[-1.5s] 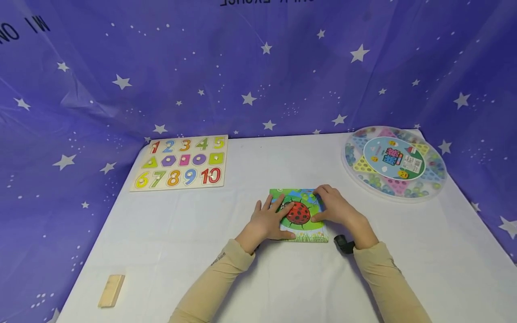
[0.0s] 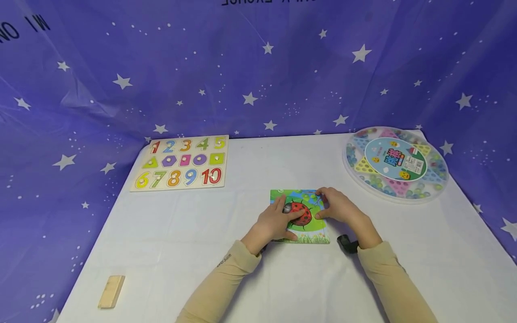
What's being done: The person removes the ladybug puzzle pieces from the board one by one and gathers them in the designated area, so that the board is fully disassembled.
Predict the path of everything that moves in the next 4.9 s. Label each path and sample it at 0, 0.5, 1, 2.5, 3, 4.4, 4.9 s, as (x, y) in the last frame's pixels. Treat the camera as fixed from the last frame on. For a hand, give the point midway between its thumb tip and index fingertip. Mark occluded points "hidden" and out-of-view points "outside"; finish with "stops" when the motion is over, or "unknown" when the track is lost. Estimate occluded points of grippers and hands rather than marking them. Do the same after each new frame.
blue and green corner puzzle piece: (313, 198) (313, 198) (312, 199) (361, 204) (367, 204) stops
right hand: (315, 206) (315, 206) (315, 206) (367, 203) (374, 205) (308, 204) (304, 206)

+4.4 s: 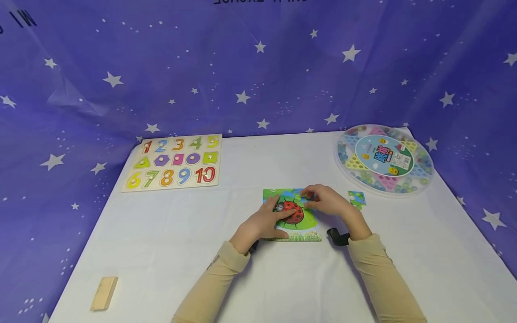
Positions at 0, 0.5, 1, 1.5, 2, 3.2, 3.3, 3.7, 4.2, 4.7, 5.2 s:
blue, green and red edge puzzle piece: (288, 196) (288, 196) (289, 195) (289, 196) (289, 195) (335, 195) stops
right hand: (302, 201) (298, 203) (299, 203) (298, 201) (298, 200) (345, 200) (345, 200) (344, 197) (294, 198) (281, 202) (283, 200)

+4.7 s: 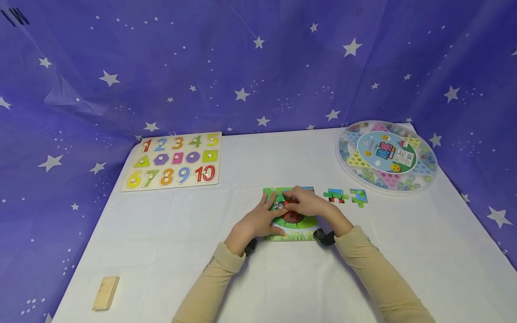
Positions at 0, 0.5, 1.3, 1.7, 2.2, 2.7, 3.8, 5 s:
green corner puzzle piece with ladybug eye: (271, 193) (272, 194) (268, 197) (266, 199) (277, 191) (310, 190) (314, 192) (314, 192)
left hand: (286, 222) (287, 222) (280, 222) (276, 222) stops
right hand: (282, 202) (284, 199) (273, 197) (267, 197) (279, 191) (313, 191) (298, 210) (297, 213)

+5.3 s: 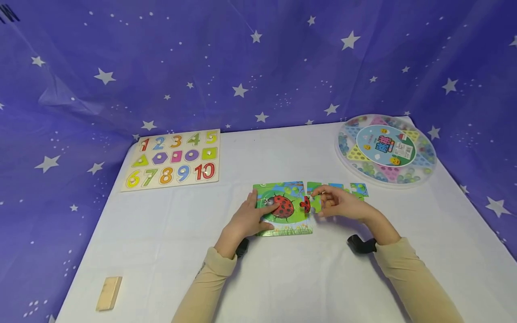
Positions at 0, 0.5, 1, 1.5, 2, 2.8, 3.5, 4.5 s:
light green edge puzzle piece with red tab: (313, 205) (367, 204) (371, 208) stops
red black-spotted puzzle piece: (282, 208) (282, 208) (282, 208) (282, 208) (282, 208) (281, 206) (284, 205) (338, 210)
right hand: (315, 205) (369, 205) (373, 211) (355, 203) (290, 205) (281, 207) (288, 205) (340, 210)

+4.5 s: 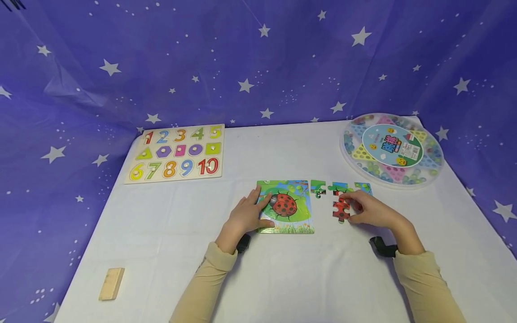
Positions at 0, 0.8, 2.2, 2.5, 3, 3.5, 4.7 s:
green edge puzzle piece with ladybug face: (271, 206) (271, 206) (268, 206) (269, 205) (270, 204) (270, 205) (290, 200)
right hand: (344, 209) (309, 203) (271, 209) (271, 208) (271, 206) (273, 206) (296, 199)

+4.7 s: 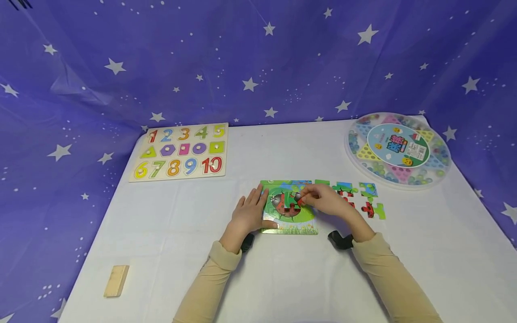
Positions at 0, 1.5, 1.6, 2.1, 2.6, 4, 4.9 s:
green edge puzzle piece with ladybug face: (294, 200) (325, 209) stops
corner puzzle piece with grass pattern: (306, 224) (306, 224) (306, 224) (307, 224) (306, 224) (358, 229) (376, 231)
right hand: (300, 199) (310, 220) (311, 223) (309, 226) (309, 226) (366, 226) (364, 229)

